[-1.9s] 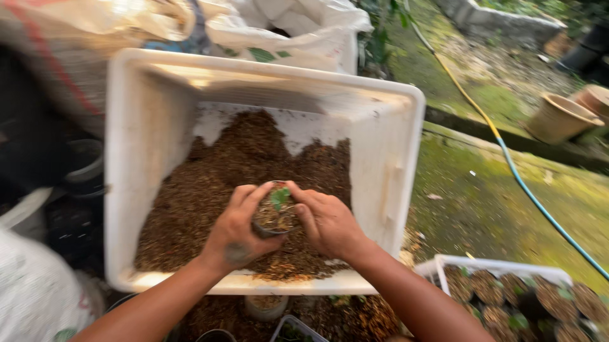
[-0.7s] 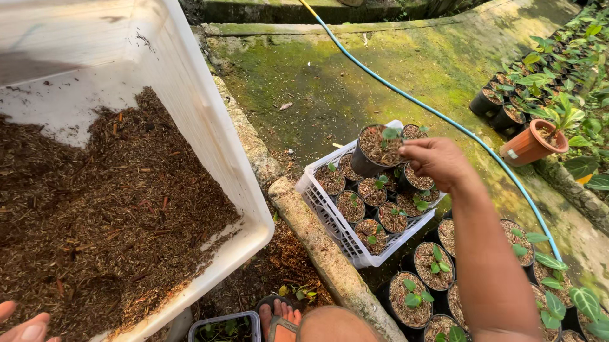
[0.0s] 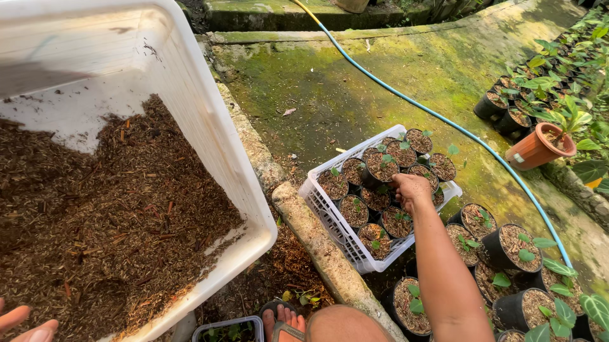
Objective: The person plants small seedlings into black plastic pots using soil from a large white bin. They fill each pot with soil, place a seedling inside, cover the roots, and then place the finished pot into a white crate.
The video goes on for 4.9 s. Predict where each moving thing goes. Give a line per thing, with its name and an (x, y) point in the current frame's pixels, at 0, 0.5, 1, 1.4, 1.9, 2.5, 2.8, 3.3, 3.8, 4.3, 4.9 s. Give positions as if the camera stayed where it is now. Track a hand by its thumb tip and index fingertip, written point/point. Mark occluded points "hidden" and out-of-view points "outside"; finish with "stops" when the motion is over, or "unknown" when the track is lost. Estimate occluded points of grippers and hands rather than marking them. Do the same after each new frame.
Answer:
black pot with soil and seedling: (379, 169) (382, 170) (387, 184) stops
left hand: (63, 309)/(14, 292) (53, 317)/(10, 299) (56, 316)/(11, 291) outside outside outside outside outside outside outside outside
right hand: (395, 178)/(393, 178) (396, 174)/(395, 175) (405, 171)/(412, 172) (293, 252)/(288, 245) outside outside outside outside outside outside (102, 317)/(72, 283)

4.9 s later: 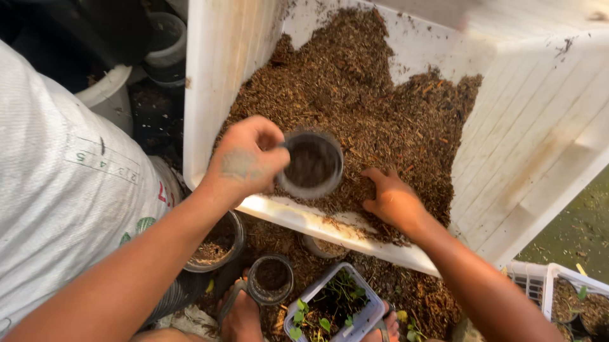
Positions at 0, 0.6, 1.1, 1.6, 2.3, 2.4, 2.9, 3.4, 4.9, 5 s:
small black plastic pot: (309, 164) (283, 115) (350, 179) (384, 183) (371, 180) (372, 181) (369, 181) (376, 185) stops
left hand: (285, 156)/(283, 148) (271, 126)/(259, 118) (333, 181)/(330, 165) (369, 185)/(364, 166) (361, 187)/(355, 163) (359, 186)/(352, 164) (355, 188)/(349, 161) (368, 220)/(355, 190) (359, 196)/(355, 164) (359, 195)/(354, 162)
right hand: (362, 207)/(362, 171) (305, 196)/(296, 164) (393, 217)/(410, 178) (414, 163)/(425, 141) (378, 193)/(364, 179) (378, 192)/(368, 185) (395, 174)/(383, 162) (420, 195)/(422, 185) (353, 325)/(352, 321) (358, 328)/(354, 323)

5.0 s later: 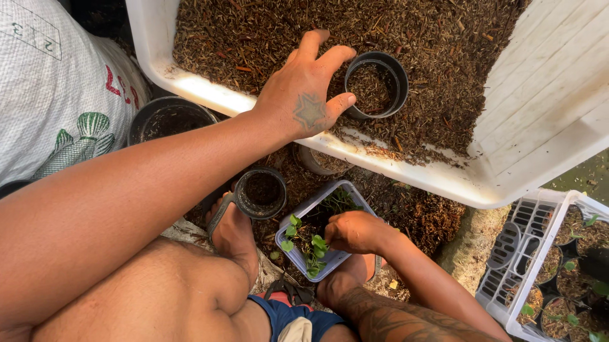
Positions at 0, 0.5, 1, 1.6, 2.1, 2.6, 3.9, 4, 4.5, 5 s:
small green seedling: hidden (325, 232) (379, 186) (387, 150) (380, 138) (381, 134) (374, 128) (373, 128) (366, 174) hidden
left hand: (350, 100)/(349, 53) (342, 98)/(344, 53) (363, 118)/(371, 104) (379, 168)/(391, 160) (379, 150)/(374, 153) (380, 147)/(374, 151) (376, 135)/(370, 141) (377, 136)/(369, 141) (367, 157)/(367, 147) (362, 144)/(359, 134)
right hand: (334, 248)/(331, 244) (334, 247)/(336, 240) (377, 201)/(366, 193) (387, 169)/(398, 168) (391, 159)/(377, 154) (394, 157)/(382, 147) (389, 162)/(379, 149) (388, 162)/(378, 150) (373, 197)/(372, 192) (352, 217)/(351, 211)

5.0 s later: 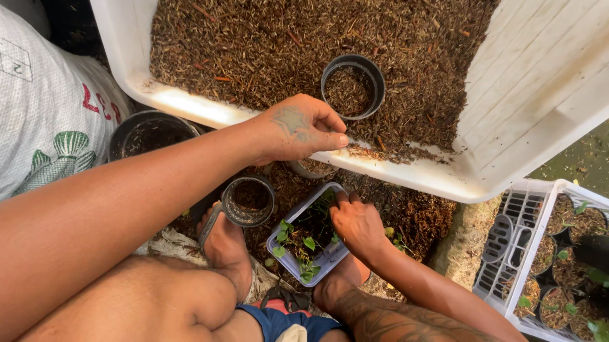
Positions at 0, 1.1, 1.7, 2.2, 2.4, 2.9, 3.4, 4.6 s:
seedling with two round leaves: hidden (307, 245) (306, 224) (306, 226) (310, 231) (359, 197) (352, 188) (342, 144)
left hand: (344, 146)/(342, 136) (349, 143)/(346, 133) (348, 143)/(345, 132) (346, 141)/(342, 131) (344, 142)/(340, 135) (327, 218)/(326, 201) (329, 207)/(339, 196) (339, 176)/(349, 162)
right hand: (342, 218)/(341, 212) (307, 248)/(294, 238) (306, 240)/(309, 243) (308, 237)/(310, 242) (312, 239)/(311, 244) (359, 205)/(350, 209) (348, 201)/(347, 193) (353, 195)/(353, 179)

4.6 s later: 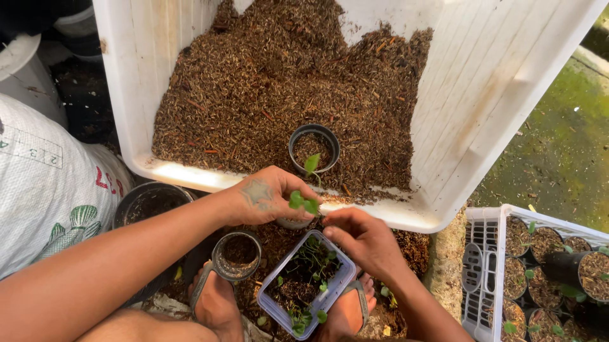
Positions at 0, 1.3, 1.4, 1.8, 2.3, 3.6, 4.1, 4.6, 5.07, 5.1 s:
seedling with two round leaves: (310, 193) (319, 156) (317, 149) (306, 119) (313, 141) (307, 143) (306, 138) (305, 138) (310, 146) (310, 146)
left hand: (310, 220)/(319, 207) (326, 173)/(326, 172) (328, 162)/(328, 165) (312, 133)/(312, 128) (311, 154)/(312, 148) (311, 151)/(309, 147) (315, 153)/(310, 148) (311, 149)/(308, 144) (316, 157)/(312, 151) (316, 157)/(313, 152)
right hand: (327, 235)/(327, 221) (340, 181)/(338, 176) (338, 180)/(335, 177) (347, 146)/(369, 108) (340, 147)/(339, 126) (337, 167)/(330, 134) (341, 161)/(343, 141) (333, 174)/(321, 159) (349, 140)/(338, 129) (348, 140)/(335, 130)

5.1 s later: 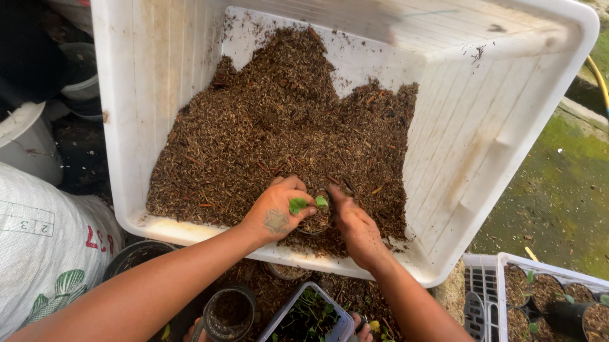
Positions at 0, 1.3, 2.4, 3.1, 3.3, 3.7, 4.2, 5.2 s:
left hand: (315, 214)/(312, 209) (301, 208)/(304, 192) (312, 209)/(306, 206) (305, 209)/(304, 197) (286, 208)/(297, 187) (295, 208)/(298, 198) (300, 209)/(302, 202) (297, 206)/(300, 198)
right hand: (346, 198)/(333, 185) (307, 193)/(302, 186) (332, 209)/(326, 178) (346, 226)/(323, 208) (357, 218)/(339, 201) (341, 244)/(345, 217) (336, 230)/(334, 203) (332, 240)/(339, 208)

